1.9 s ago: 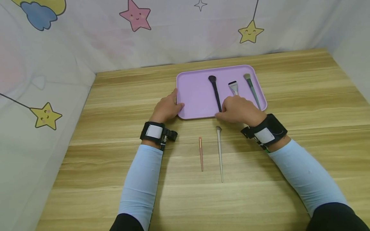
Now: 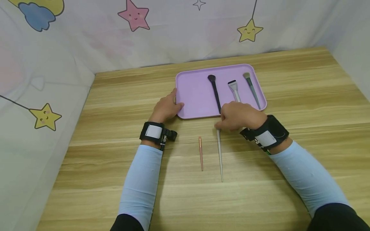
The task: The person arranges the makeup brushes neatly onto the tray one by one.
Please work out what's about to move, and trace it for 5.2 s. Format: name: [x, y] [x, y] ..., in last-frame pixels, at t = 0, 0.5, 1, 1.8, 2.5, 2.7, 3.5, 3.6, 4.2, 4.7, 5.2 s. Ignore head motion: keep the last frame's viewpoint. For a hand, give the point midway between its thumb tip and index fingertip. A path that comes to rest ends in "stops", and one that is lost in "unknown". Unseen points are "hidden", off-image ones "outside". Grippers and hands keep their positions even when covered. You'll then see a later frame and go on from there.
long thin white makeup brush: [220, 153] [220, 153] [220, 153] [220, 153] [223, 146] [220, 141] [214, 127] [214, 126] [212, 121] [211, 118] [211, 114]
right hand: [220, 129] [219, 131] [219, 135] [216, 142] [218, 140] [217, 137] [210, 126] [209, 125] [206, 120] [207, 116] [205, 111]

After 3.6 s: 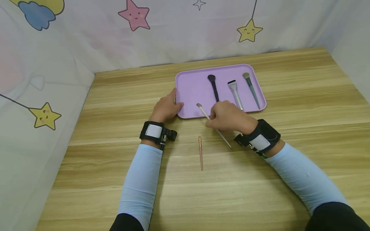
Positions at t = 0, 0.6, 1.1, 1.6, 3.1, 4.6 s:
long thin white makeup brush: [214, 126] [212, 121] [212, 117] [211, 113] [207, 106] [202, 99]
right hand: [209, 124] [206, 119] [207, 115] [205, 111] [201, 104] [195, 96]

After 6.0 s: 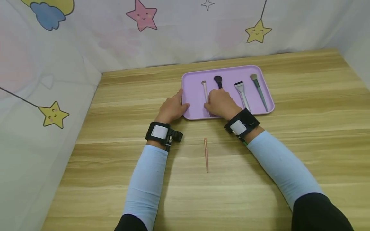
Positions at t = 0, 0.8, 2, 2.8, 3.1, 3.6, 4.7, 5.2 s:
right hand: [206, 107] [207, 108] [205, 118] [205, 126] [204, 128] [205, 133] [205, 148] [209, 147]

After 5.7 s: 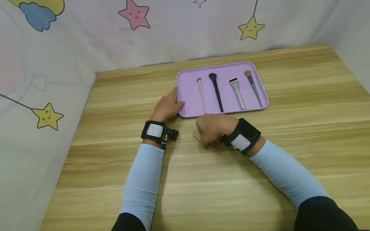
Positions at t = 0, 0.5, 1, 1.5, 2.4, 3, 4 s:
small rose-gold makeup brush: [206, 144] [204, 138] [199, 127] [197, 120] [196, 112] [197, 109] [196, 105]
right hand: [205, 143] [202, 138] [197, 131] [192, 121] [196, 116] [196, 112] [194, 106]

